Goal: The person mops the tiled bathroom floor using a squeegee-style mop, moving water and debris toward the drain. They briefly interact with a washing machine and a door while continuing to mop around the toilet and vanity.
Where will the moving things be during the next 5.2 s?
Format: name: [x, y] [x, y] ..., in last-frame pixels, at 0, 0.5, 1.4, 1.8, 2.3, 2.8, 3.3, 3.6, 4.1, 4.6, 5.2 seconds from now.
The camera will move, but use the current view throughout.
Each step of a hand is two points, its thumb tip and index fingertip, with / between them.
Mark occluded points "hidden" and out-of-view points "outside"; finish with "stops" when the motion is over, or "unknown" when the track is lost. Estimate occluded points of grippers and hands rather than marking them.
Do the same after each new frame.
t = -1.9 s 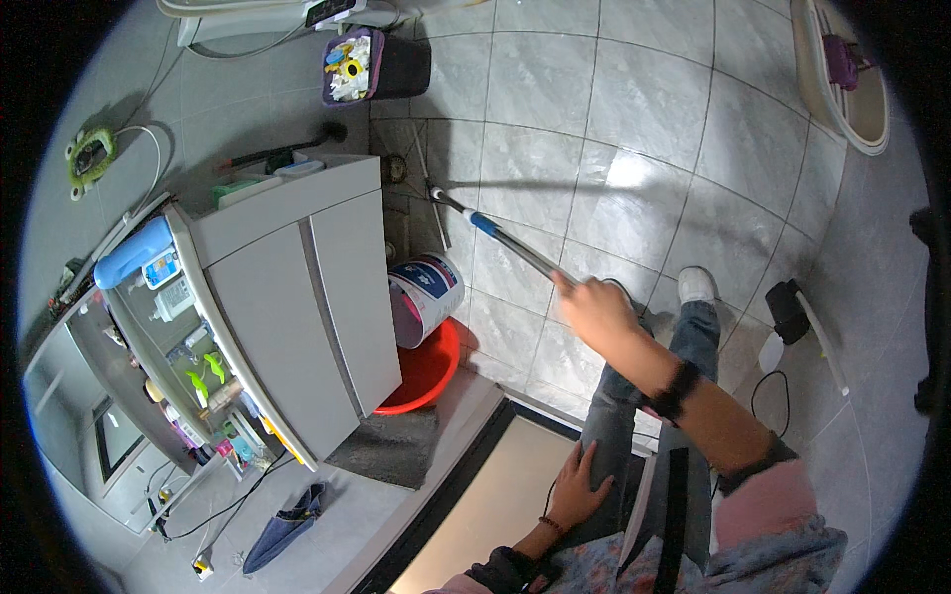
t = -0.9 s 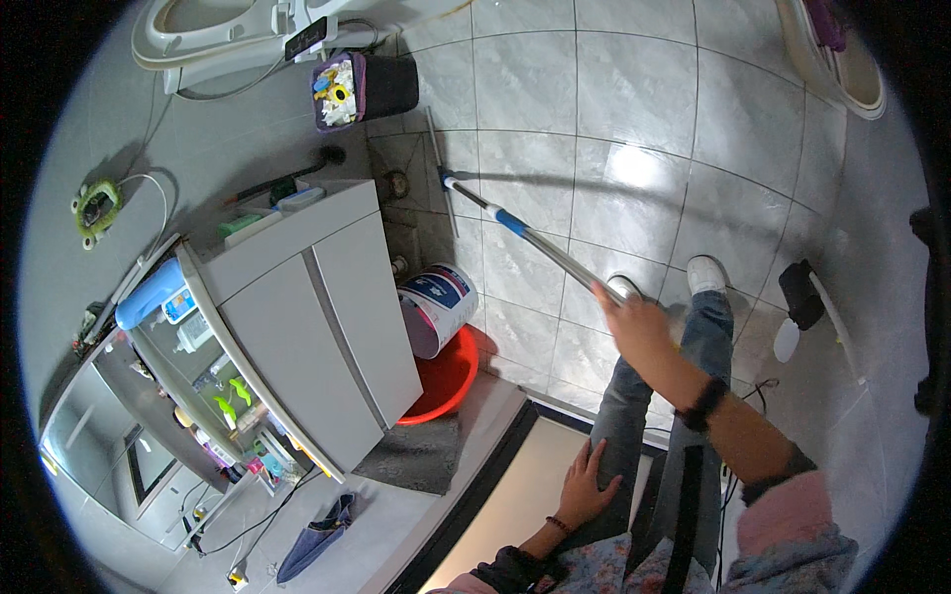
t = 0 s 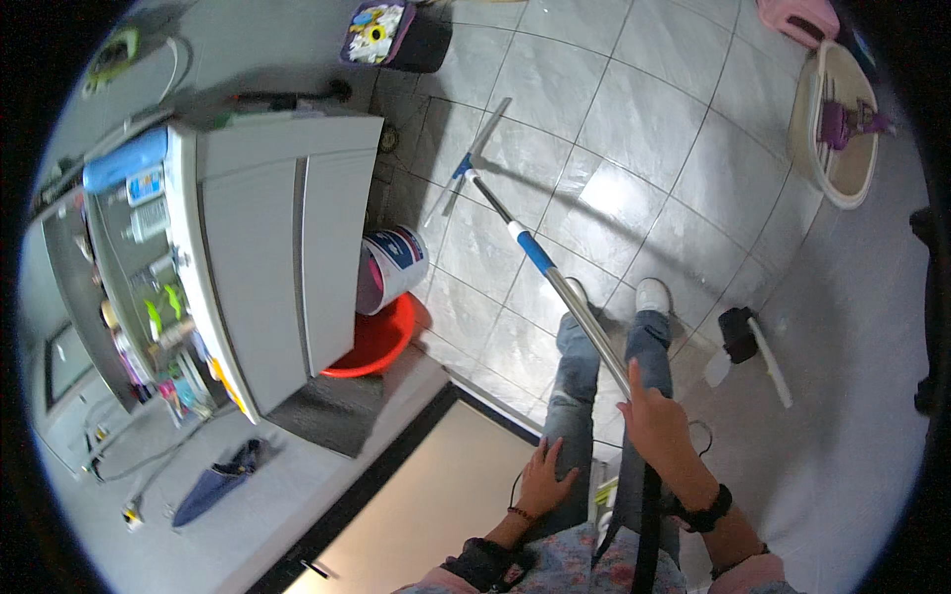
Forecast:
floor squeegee with blue and silver handle: [535, 252] [534, 348] [463, 408] [468, 373] [526, 251] [599, 247] [618, 298] [581, 416] [588, 424] [556, 335] [415, 222]
left hand: [575, 470]/[558, 438] [590, 477]/[576, 458] [510, 392]/[524, 392] [520, 338]/[527, 340] [641, 212]/[627, 220] [742, 312]/[687, 289] [669, 454]/[681, 445] [603, 516]/[608, 522] [613, 503]/[615, 512] [603, 408]/[609, 427] [455, 251]/[476, 266]
right hand: [624, 405]/[636, 361] [695, 445]/[674, 412] [531, 404]/[515, 394] [548, 352]/[532, 340] [687, 245]/[658, 214] [769, 378]/[767, 337] [661, 517]/[690, 488] [570, 578]/[589, 561] [584, 568]/[598, 564] [599, 489]/[613, 461] [468, 321]/[471, 289]

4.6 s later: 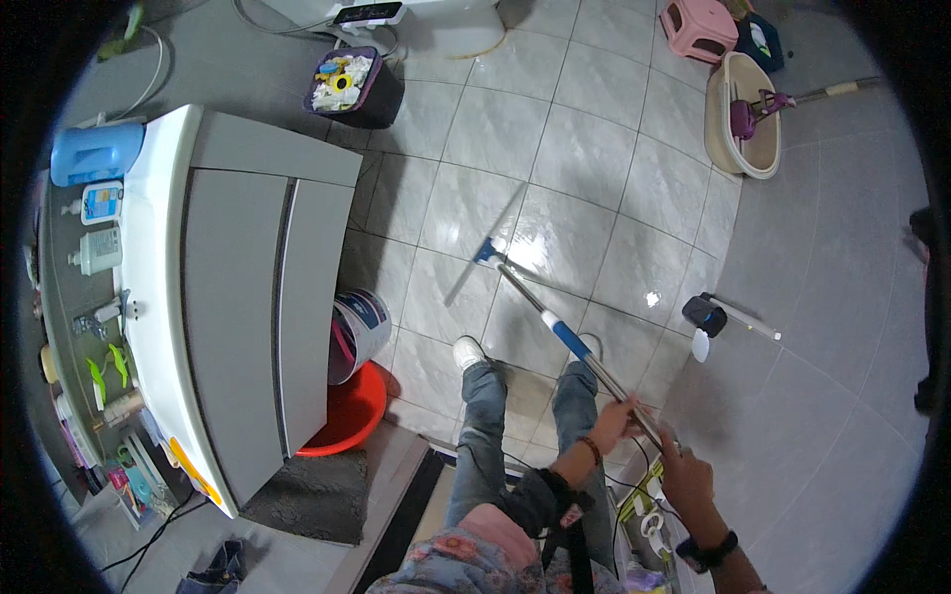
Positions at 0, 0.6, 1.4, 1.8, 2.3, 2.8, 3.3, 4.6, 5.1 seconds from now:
floor squeegee with blue and silver handle: [571, 340] [410, 253] [616, 342] [694, 332] [668, 203] [663, 76] outside outside outside
left hand: [632, 394]/[642, 411] [449, 282]/[473, 295] [414, 458]/[421, 459] [415, 443]/[416, 441] [384, 364]/[390, 367] [372, 295]/[376, 303] [400, 198]/[405, 214] unknown
right hand: [663, 463]/[667, 430] [485, 342]/[482, 309] [650, 487]/[670, 454] [675, 464]/[694, 440] [673, 340]/[677, 335] [692, 175]/[697, 173] [688, 52]/[692, 50] outside outside

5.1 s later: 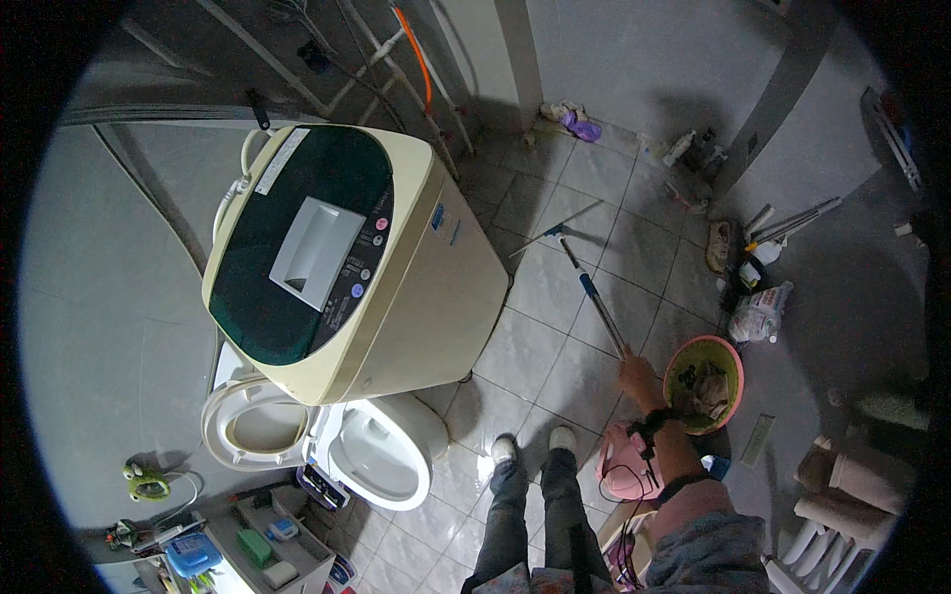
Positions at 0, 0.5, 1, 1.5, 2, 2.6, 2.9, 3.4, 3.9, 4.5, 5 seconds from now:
floor squeegee with blue and silver handle: [588, 285] [647, 330] [686, 311] [693, 279] [677, 217] [592, 162] [562, 148] [556, 118] [599, 92] [597, 97] [514, 108]
right hand: [621, 368]/[629, 344] [705, 421]/[712, 396] [744, 388]/[747, 373] [753, 355]/[751, 344] [749, 274]/[741, 256] [668, 179]/[664, 172] [633, 158]/[628, 154] [619, 124]/[628, 129] [641, 77]/[648, 79] [625, 74]/[635, 72] [538, 97]/[547, 92]

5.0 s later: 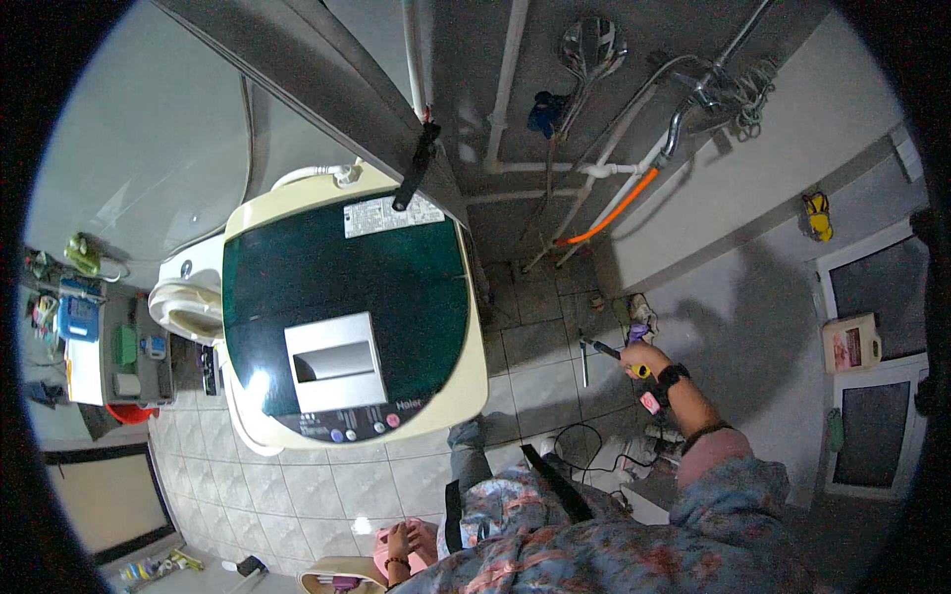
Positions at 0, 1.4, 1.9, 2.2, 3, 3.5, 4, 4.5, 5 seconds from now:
floor squeegee with blue and silver handle: [602, 347] [557, 383] [597, 445] [591, 463] [488, 512] [453, 520] [441, 508] [330, 526] [324, 531]
left hand: [402, 522]/[410, 523] [391, 510]/[395, 509] [358, 518]/[350, 511] [297, 501]/[288, 488] [263, 434]/[259, 406] [220, 500]/[214, 479] [196, 498]/[191, 482] [170, 476]/[169, 464] [178, 488]/[177, 477]
right hand: [623, 365]/[631, 371] [591, 412]/[600, 423] [627, 480]/[631, 487] [612, 504]/[616, 510] [483, 577]/[483, 581] [435, 565]/[429, 570] [410, 547]/[417, 543] [305, 564]/[318, 561] [310, 570]/[316, 575]

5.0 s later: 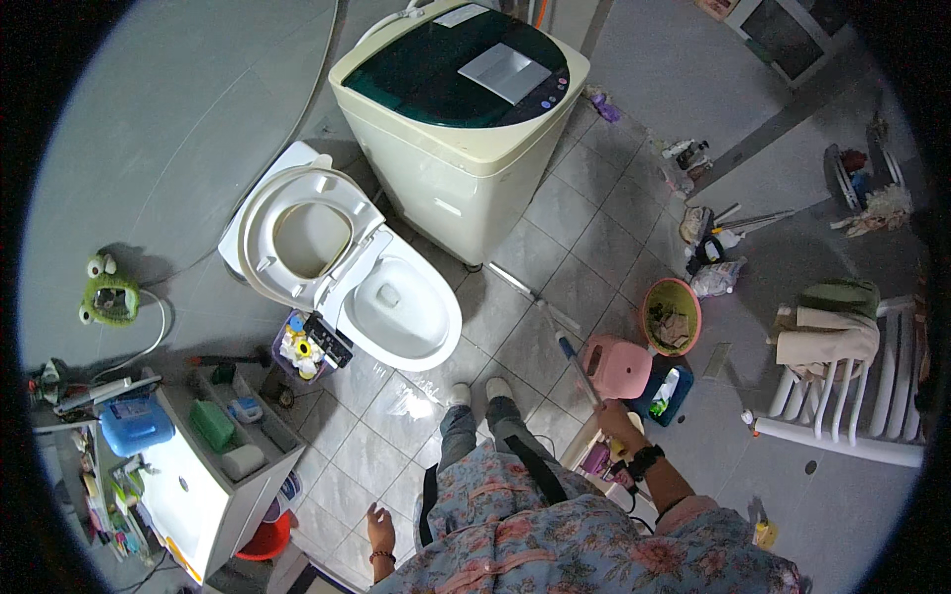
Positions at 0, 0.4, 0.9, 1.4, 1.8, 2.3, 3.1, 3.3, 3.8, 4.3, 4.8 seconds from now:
floor squeegee with blue and silver handle: [566, 347] [569, 321] [519, 368] [480, 429] [486, 449] [453, 511] [404, 471] [399, 465] [382, 514] [369, 522] [356, 463]
left hand: [388, 513]/[375, 504] [409, 552]/[394, 546] [365, 563]/[357, 557] [342, 584]/[336, 578] outside/[339, 589] outside outside stops
right hand: [593, 406]/[599, 409] [579, 383]/[583, 377] [530, 429]/[534, 417] [493, 484]/[501, 469] [492, 509]/[495, 505] [461, 555]/[468, 545] [421, 513]/[430, 500] [411, 504]/[421, 490] [395, 563]/[403, 551] [392, 572]/[402, 559] [369, 497]/[378, 489]

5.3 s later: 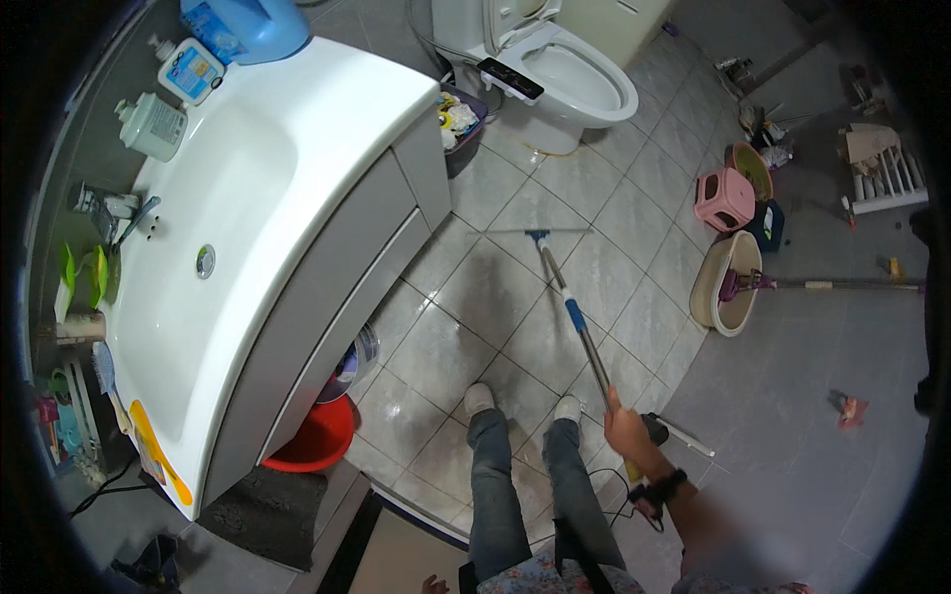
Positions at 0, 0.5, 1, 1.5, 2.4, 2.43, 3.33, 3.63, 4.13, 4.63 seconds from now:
floor squeegee with blue and silver handle: [575, 315] [665, 331] [708, 377] [688, 381] [544, 302] [541, 300] [631, 375] [666, 406] [679, 430] [672, 429]
left hand: [442, 583]/[435, 574] [469, 588]/[462, 578] [489, 585]/[479, 580] [485, 592]/[474, 585] [429, 593]/[416, 583] [431, 593]/[415, 582] [447, 587]/[433, 581] [453, 588]/[440, 581] [469, 587]/[453, 582] outside/[466, 589]
right hand: [607, 414]/[616, 384] [729, 417]/[733, 389] [774, 435]/[773, 411] [752, 440]/[750, 418] [579, 378]/[572, 350] [573, 375]/[566, 348] [693, 445]/[692, 421] [742, 477]/[740, 454] [749, 494]/[748, 474] [739, 495]/[738, 475]

